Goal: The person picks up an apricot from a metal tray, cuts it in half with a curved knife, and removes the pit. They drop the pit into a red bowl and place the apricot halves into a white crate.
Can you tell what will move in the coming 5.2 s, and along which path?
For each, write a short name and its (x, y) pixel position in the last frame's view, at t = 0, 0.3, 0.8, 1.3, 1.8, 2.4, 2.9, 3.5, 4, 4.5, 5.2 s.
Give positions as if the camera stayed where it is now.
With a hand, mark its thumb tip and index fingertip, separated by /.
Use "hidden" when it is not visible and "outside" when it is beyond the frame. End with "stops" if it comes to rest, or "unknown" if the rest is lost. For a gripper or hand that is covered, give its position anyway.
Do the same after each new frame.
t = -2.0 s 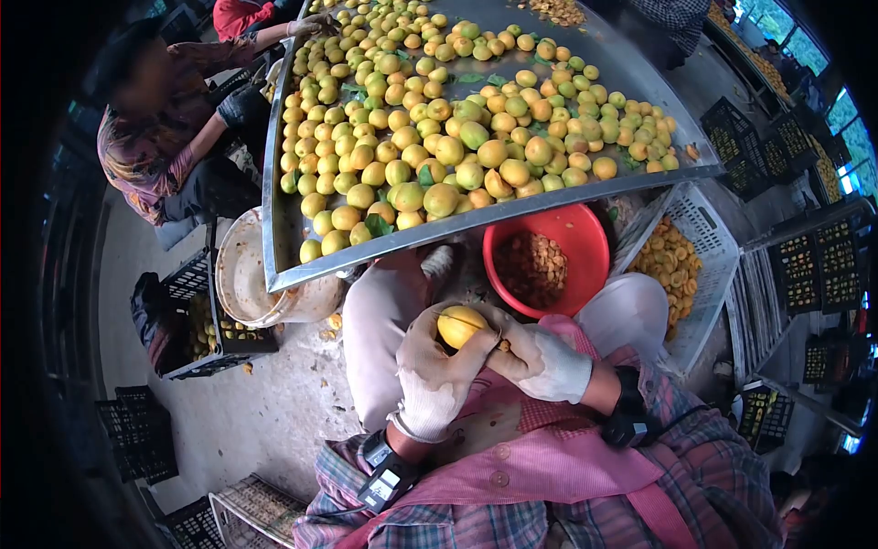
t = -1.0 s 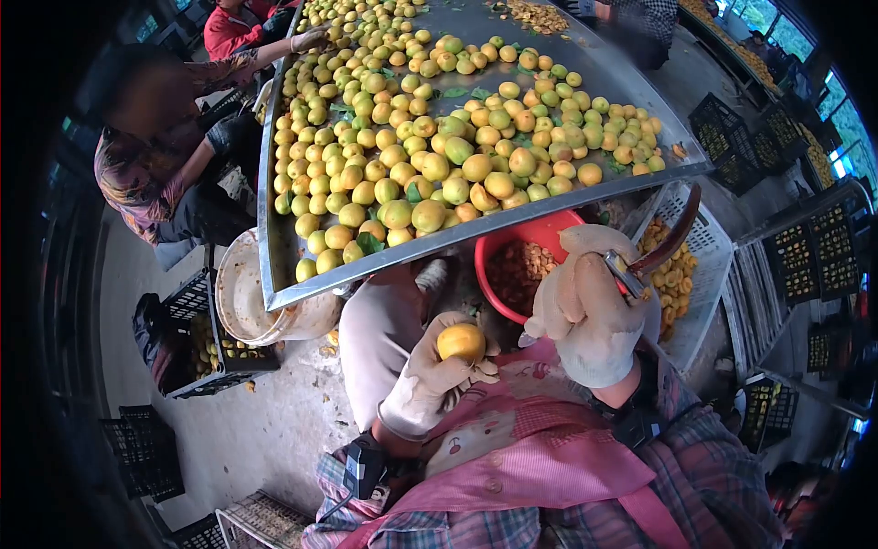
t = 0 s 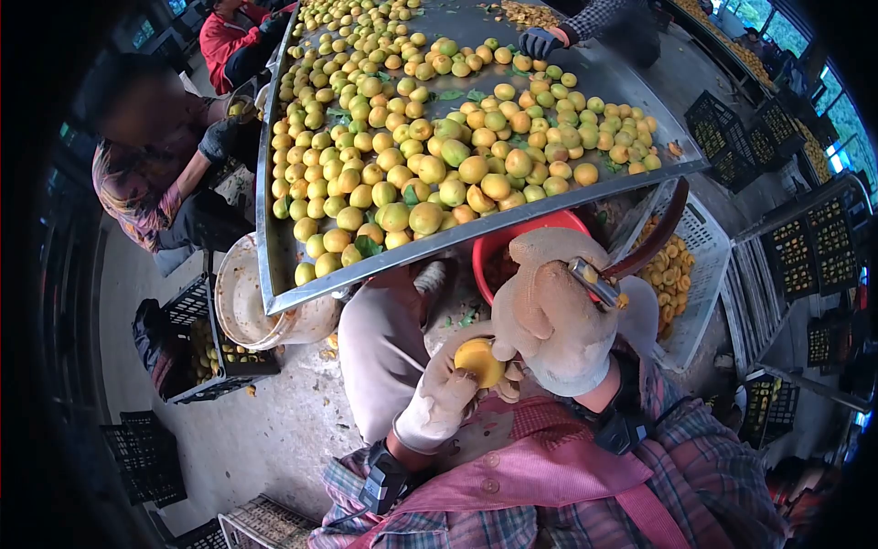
curved knife with red handle: (595, 281) (587, 280) (529, 267) (513, 258) (488, 267) (522, 327) (553, 281) (503, 304) (541, 346) (531, 305) (472, 334)
yellow apricot: (479, 362) (477, 369) (477, 366) (469, 365) (469, 374) (472, 387) (475, 384) (465, 380) (472, 396) (424, 361) (430, 360)
left hand: (473, 379)/(500, 329) (448, 352)/(502, 337) (488, 368)/(488, 348) (477, 357)/(482, 340) (476, 366)/(479, 355) (501, 396)/(492, 367) (448, 348)/(495, 357) (471, 381)/(473, 365) (502, 403)/(497, 367) (428, 371)/(436, 340) (441, 350)/(439, 329)
right hand: (525, 318)/(512, 283) (536, 324)/(518, 285) (488, 273)/(467, 269) (465, 263)/(442, 261) (445, 276)/(424, 277) (455, 344)/(446, 329) (513, 274)/(484, 287) (450, 336)/(440, 330) (475, 379)/(456, 367) (491, 300)/(468, 295) (446, 352)/(434, 361)

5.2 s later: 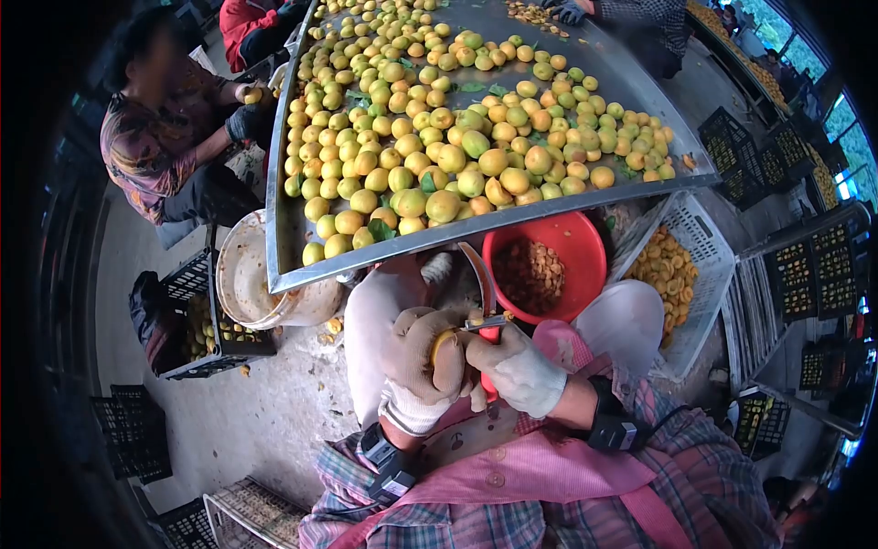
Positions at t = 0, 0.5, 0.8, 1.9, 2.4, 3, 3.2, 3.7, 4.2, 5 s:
curved knife with red handle: (488, 325) (490, 323) (496, 322) (726, 284) (569, 304) (641, 280) (625, 298) (596, 333) (584, 281) (591, 294)
yellow apricot: (444, 349) (451, 346) (412, 322) hidden (529, 317) (505, 336) (504, 341) (503, 345) (498, 351) (507, 350)
apricot half: hidden hidden (458, 344) (698, 270) hidden hidden hidden hidden hidden hidden
left hand: (458, 339)/(457, 318) (440, 322)/(451, 318) (382, 305)/(418, 296) (479, 296)/(500, 289) (537, 334)/(530, 285) (516, 337)/(518, 320) (532, 344)/(524, 328) (535, 348)/(516, 329) (531, 353)/(512, 337) (532, 351)/(539, 343)
right hand: (461, 342)/(447, 351) (460, 348)/(452, 353) (460, 339)/(440, 326) (705, 274)/(698, 263) (535, 322)/(517, 289) (600, 256)/(579, 267) (584, 274)/(564, 279) (538, 323)/(534, 303) (538, 276)/(519, 260) (532, 307)/(516, 300)

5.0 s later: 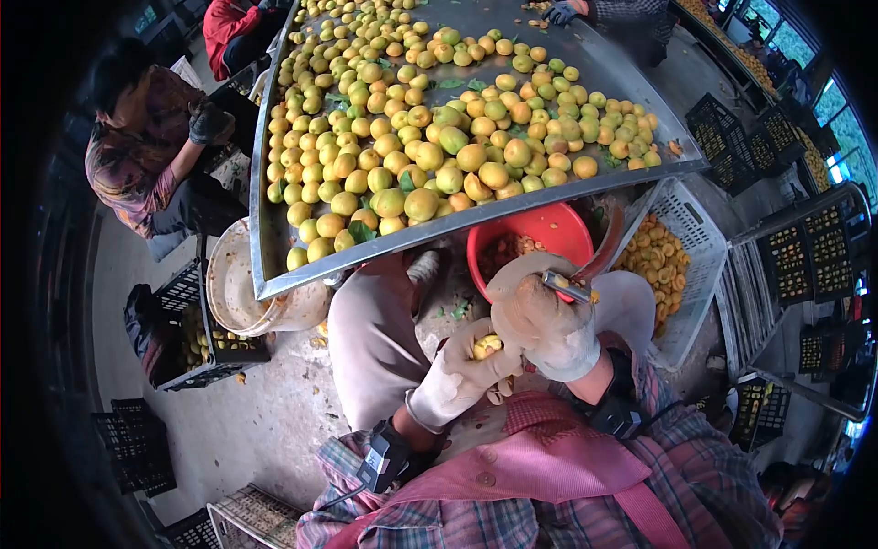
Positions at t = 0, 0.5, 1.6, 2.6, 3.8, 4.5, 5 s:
curved knife with red handle: (567, 287) (507, 304) (538, 267) (536, 249) (501, 268) (570, 266) (607, 241)
yellow apricot: (486, 347) (489, 360) (474, 345) (459, 328) (474, 355) (467, 327) (472, 340)
left hand: (510, 347)/(519, 339) (484, 351)/(486, 338) (460, 323)/(485, 319) (424, 301)/(470, 308) (458, 315)/(480, 335) (486, 338)/(491, 325) (491, 353)/(494, 320)
right hand: (506, 302)/(489, 297) (450, 317)/(452, 321) (474, 268)/(472, 286) (486, 244)/(486, 284) (447, 307)/(446, 295) (527, 243)/(534, 300) (576, 216)/(557, 277)

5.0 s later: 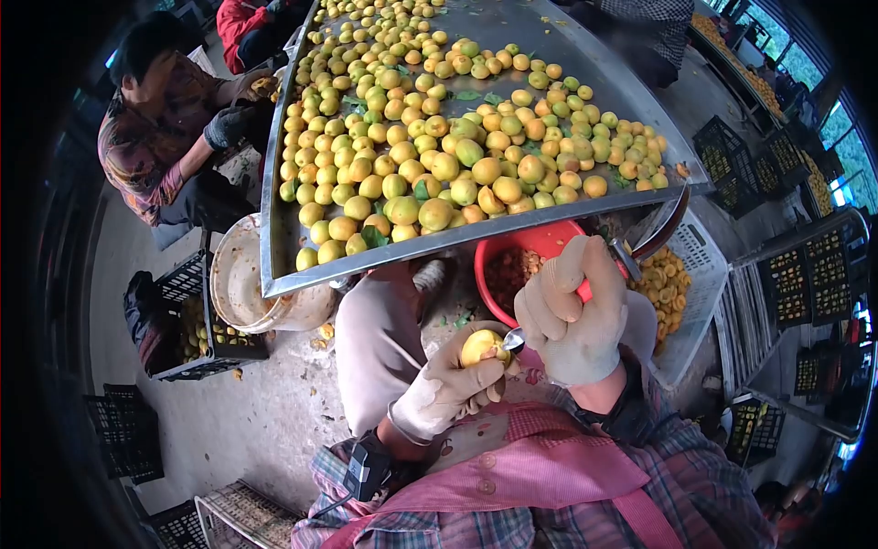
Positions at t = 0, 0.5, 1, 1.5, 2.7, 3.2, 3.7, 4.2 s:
curved knife with red handle: (621, 261) (601, 322) (570, 317) (576, 285) (614, 298) (604, 328) (568, 310) (556, 276)
left hand: (503, 363)/(505, 331) (519, 373)/(511, 355) (522, 385)/(517, 369) (515, 387)/(514, 363) (511, 358)/(501, 334) (518, 353)/(499, 335) (517, 362)/(500, 337) (469, 339)/(503, 346)
right hand: (594, 236)/(574, 292) (533, 332)/(537, 350) (518, 331)/(520, 356) (538, 276)/(543, 326) (577, 264)/(557, 308) (568, 288)/(549, 333) (516, 321)/(520, 337) (512, 275)/(521, 322)

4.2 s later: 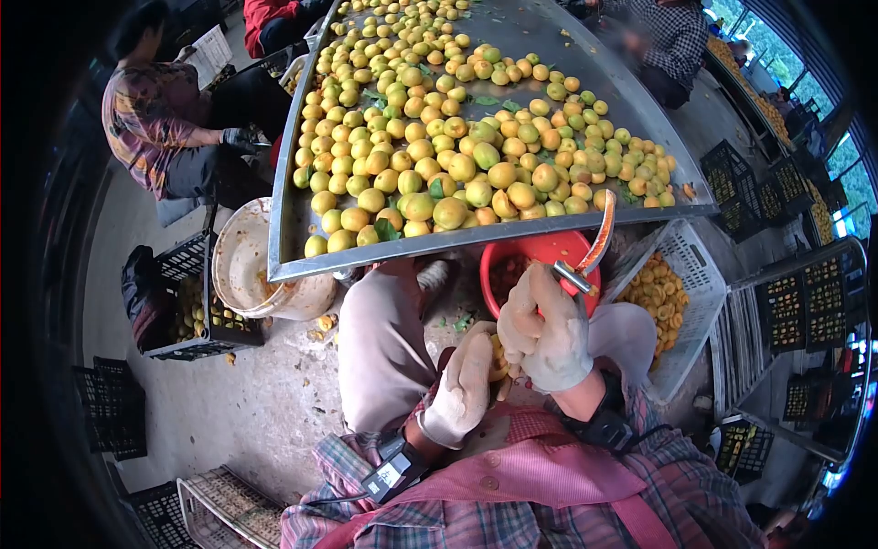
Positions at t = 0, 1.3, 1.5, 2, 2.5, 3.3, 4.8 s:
curved knife with red handle: (572, 279) (591, 303) (599, 300) (614, 284) (606, 299) (550, 310) (494, 322)
yellow apricot: (498, 355) (492, 352) (490, 350) (486, 349) (491, 353) hidden (464, 327)
left hand: (482, 335)/(512, 345) (472, 327)/(508, 341) (463, 324)/(506, 335) (449, 319)/(503, 331) (455, 323)/(510, 346) (478, 351)/(500, 347) (454, 327)/(469, 308)
right hand: (530, 274)/(535, 320) (556, 275)/(544, 327) (569, 275)/(547, 321) (587, 256)/(562, 302) (572, 274)/(554, 316) (504, 299)/(512, 320) (472, 333)/(468, 320)

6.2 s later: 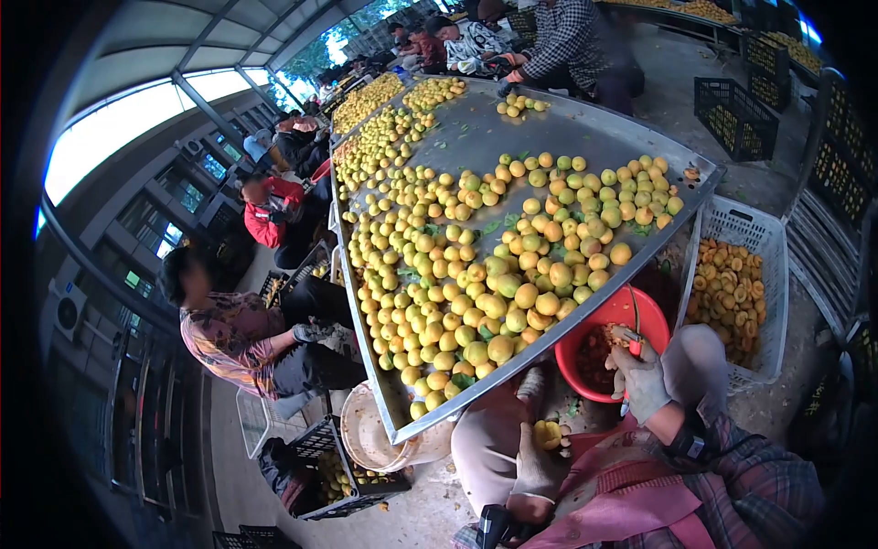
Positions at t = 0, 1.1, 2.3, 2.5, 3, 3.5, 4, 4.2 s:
curved knife with red handle: (634, 346) (602, 377) (666, 295) (617, 281) (564, 225) (543, 226) (545, 229) (556, 264)
yellow apricot: (547, 435) (579, 398) hidden hidden hidden hidden hidden hidden
yellow apricot: hidden hidden hidden hidden hidden hidden (538, 249) (546, 284)
left hand: (524, 425)/(553, 425) (535, 422)/(570, 416) (543, 421)/(566, 419) (539, 419)/(562, 417) (532, 407)/(552, 405) (525, 394)/(545, 391) (536, 399)/(555, 398) (538, 404)/(554, 399)
right hand: (616, 350)/(615, 335) (590, 393)/(580, 380) (646, 305)/(644, 298) (601, 293)/(599, 288) (557, 241)/(558, 240) (544, 230)/(548, 224) (539, 239)/(543, 246) (547, 278)/(547, 281)

